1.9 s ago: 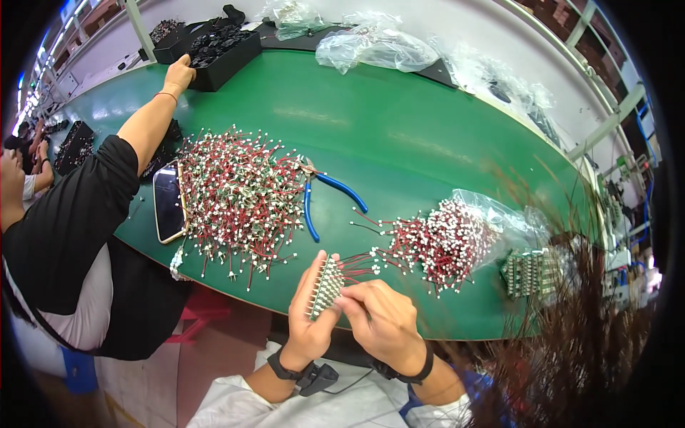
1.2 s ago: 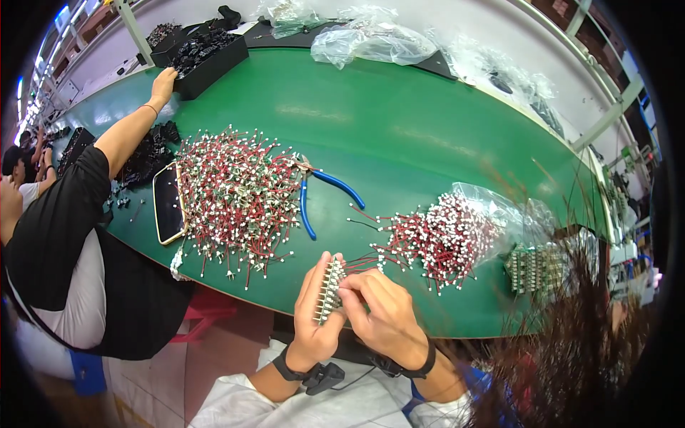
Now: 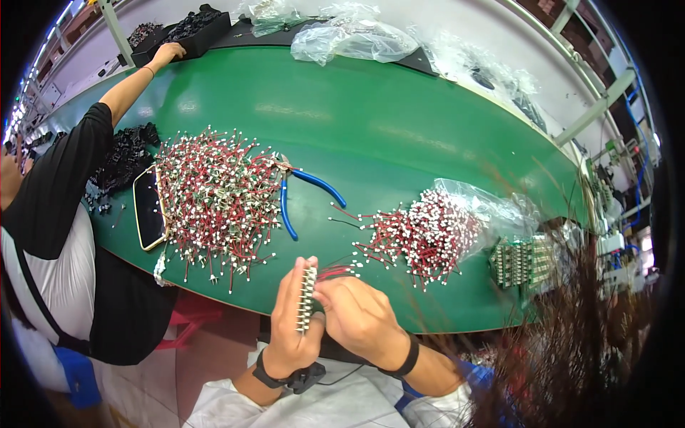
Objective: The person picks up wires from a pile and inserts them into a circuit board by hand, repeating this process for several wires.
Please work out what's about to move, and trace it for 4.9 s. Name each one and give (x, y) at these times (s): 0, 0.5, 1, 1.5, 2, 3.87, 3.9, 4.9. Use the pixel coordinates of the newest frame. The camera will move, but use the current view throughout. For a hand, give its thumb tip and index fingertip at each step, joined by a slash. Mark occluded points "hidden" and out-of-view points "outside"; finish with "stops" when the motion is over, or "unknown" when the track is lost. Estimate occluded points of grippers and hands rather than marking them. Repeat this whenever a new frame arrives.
green circuit board panel: (307, 299) (267, 286) (298, 281) (305, 284) (309, 287) (267, 281) (267, 281) (309, 286)
red and black connector wire: (331, 277) (307, 272) (343, 277) hidden hidden hidden hidden hidden
red and black connector wire: (344, 221) (331, 217) (313, 296) (321, 291) (323, 284) (294, 281) (293, 280) hidden
red and black connector wire: (346, 213) (346, 213) (346, 213) (346, 213) (346, 213) (332, 205) (334, 204) (322, 289)
left hand: (314, 313)/(302, 259) (271, 306)/(250, 249) (303, 299)/(291, 245) (314, 300)/(298, 251) (316, 302)/(300, 253) (277, 291)/(253, 246) (278, 291)/(254, 246) (326, 292)/(296, 250)
right hand: (325, 294)/(325, 289) (333, 216)/(332, 207) (320, 304)/(312, 298) (313, 296)/(321, 292) (320, 296)/(319, 288) (339, 202)/(337, 198) (342, 203)/(339, 201) (319, 300)/(320, 291)

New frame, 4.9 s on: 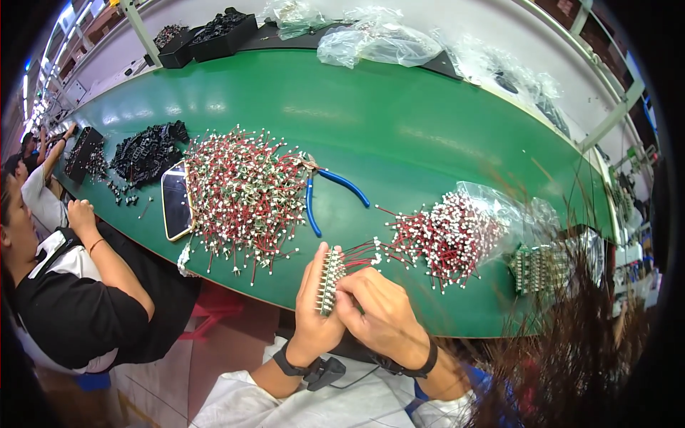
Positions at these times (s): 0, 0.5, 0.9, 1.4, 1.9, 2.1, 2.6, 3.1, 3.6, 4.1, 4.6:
green circuit board panel: (331, 281) (334, 285) (333, 287) (296, 280) (308, 271) (322, 274) (336, 282) (335, 288) (310, 277) (312, 275) (337, 275)
red and black connector wire: (342, 285) (346, 285) (348, 283) (323, 288) (333, 276) hidden hidden hidden hidden hidden hidden
red and black connector wire: (387, 211) (387, 211) (387, 211) (381, 207) (387, 219) (332, 301) (348, 289) (352, 284) (348, 276) (349, 275) hidden
red and black connector wire: hidden hidden hidden hidden hidden hidden hidden hidden (387, 238) (392, 241) (358, 311)
left hand: (347, 288)/(321, 246) (349, 290)/(326, 245) (340, 296)/(328, 249) (306, 289)/(286, 244) (322, 282)/(300, 236) (335, 284)/(314, 239) (352, 291)/(329, 245) (340, 301)/(329, 253) (318, 292)/(298, 242) (320, 293)/(300, 241) (347, 288)/(329, 238)
right hand: (339, 295)/(341, 286) (344, 299)/(343, 292) (343, 298)/(344, 290) (383, 206)/(386, 197) (390, 225)/(386, 221) (346, 307)/(332, 300) (348, 301)/(345, 293) (345, 302)/(344, 291) (393, 243)/(395, 231) (390, 244)/(392, 240) (360, 308)/(362, 304)

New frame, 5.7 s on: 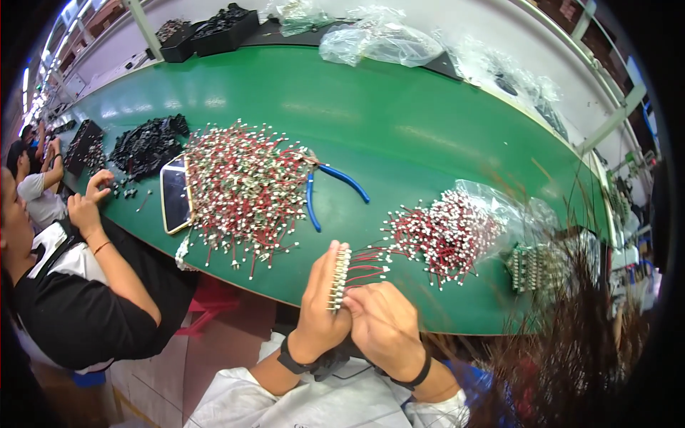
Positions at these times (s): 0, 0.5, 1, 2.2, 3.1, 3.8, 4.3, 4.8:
green circuit board panel: (339, 278) (328, 278) (332, 284) (321, 276) (326, 273) (340, 273) (342, 274) (351, 281)
red and black connector wire: (352, 292) (340, 287) (351, 284) (364, 279) (371, 275) hidden hidden hidden
red and black connector wire: hidden hidden hidden (403, 226) (405, 244) (360, 287) (361, 294) (361, 298)
left hand: (350, 292)/(334, 242) (338, 291)/(322, 242) (341, 297)/(328, 247) (328, 290)/(316, 238) (336, 284)/(323, 236) (363, 288)/(333, 239) (349, 285)/(333, 236) (361, 291)/(351, 243)
right hand: (350, 298)/(353, 293) (339, 301)/(338, 296) (338, 302)/(343, 299) (412, 226)/(416, 222) (401, 247)/(401, 241) (344, 302)/(344, 296) (352, 306)/(352, 299) (356, 314)/(352, 302)

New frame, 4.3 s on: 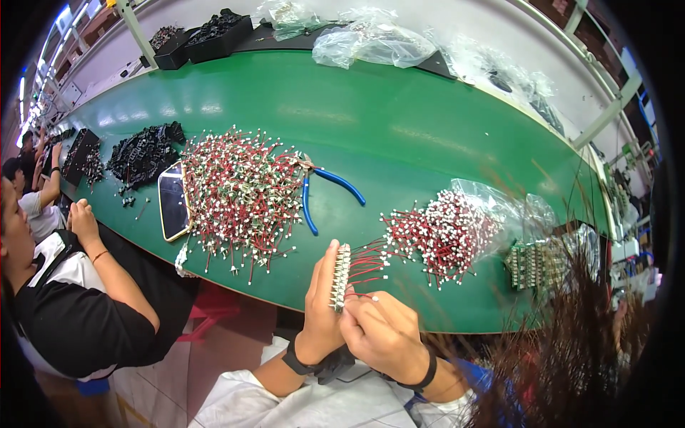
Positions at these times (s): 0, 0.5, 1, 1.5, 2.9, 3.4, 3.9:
green circuit board panel: (340, 277) (349, 284) (345, 283) (344, 285) (311, 269) (334, 262) (340, 264)
red and black connector wire: (360, 296) (360, 301) (359, 303) (362, 299) (359, 264) hidden hidden
red and black connector wire: hidden hidden hidden hidden (379, 216) (358, 249) (364, 247)
left hand: (348, 287)/(330, 240) (360, 293)/(348, 246) (356, 290)/(344, 249) (352, 294)/(344, 252) (314, 281)/(314, 237) (347, 278)/(345, 240) (356, 279)/(354, 246)
right hand: (351, 309)/(350, 302) (356, 317)/(350, 304) (355, 319)/(350, 310) (351, 312)/(351, 305) (379, 221)/(379, 216) (360, 261)/(365, 253) (359, 257)/(368, 253)

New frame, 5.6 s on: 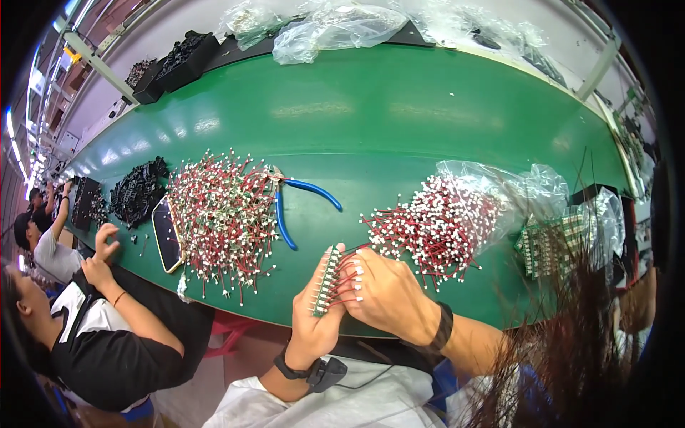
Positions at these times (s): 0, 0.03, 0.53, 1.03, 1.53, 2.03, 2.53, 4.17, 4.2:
green circuit board panel: (326, 281) (326, 282) (323, 281) (340, 321) (282, 291) (297, 281) (325, 276) (301, 281) (300, 281)
red and black connector wire: hidden hidden hidden hidden (369, 264) (340, 260) (333, 268) hidden hidden
left hand: (340, 296)/(329, 251) (339, 296)/(328, 251) (337, 301)/(331, 258) (343, 329)/(350, 290) (281, 301)/(283, 258) (300, 293)/(296, 247) (345, 292)/(327, 248) (306, 299)/(299, 250) (306, 298)/(299, 250)
right hand: (347, 286)/(346, 274) (347, 285)/(345, 272) (349, 280)/(344, 264) (325, 287)/(326, 231) (380, 266)/(372, 258) (357, 264)/(353, 256) (341, 277)/(343, 269) (378, 219)/(379, 211) (379, 218)/(380, 210)

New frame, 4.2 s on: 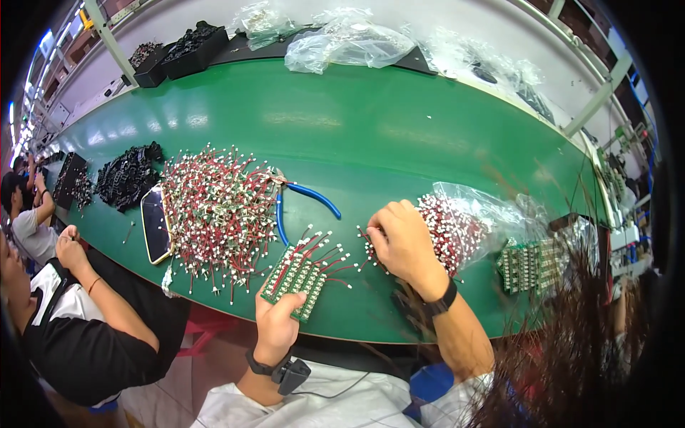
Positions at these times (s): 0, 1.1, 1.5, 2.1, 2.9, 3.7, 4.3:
green circuit board panel: (294, 282) (311, 275) (314, 275) (323, 278) (298, 280) (311, 272) (319, 272)
red and black connector wire: (368, 230) (325, 270) (327, 270) (340, 271) hidden hidden hidden
red and black connector wire: hidden hidden hidden hidden (385, 210) (340, 262) hidden
left hand: (299, 300)/(294, 252) (325, 289)/(318, 252) (327, 291)/(313, 250) (338, 290)/(321, 246) (309, 297)/(295, 250) (323, 285)/(317, 248) (341, 284)/(323, 243)
right hand: (373, 228)/(375, 221) (332, 279)/(331, 269) (331, 277)/(335, 272) (338, 286)/(342, 277) (383, 218)/(388, 213) (345, 266)/(347, 257) unknown

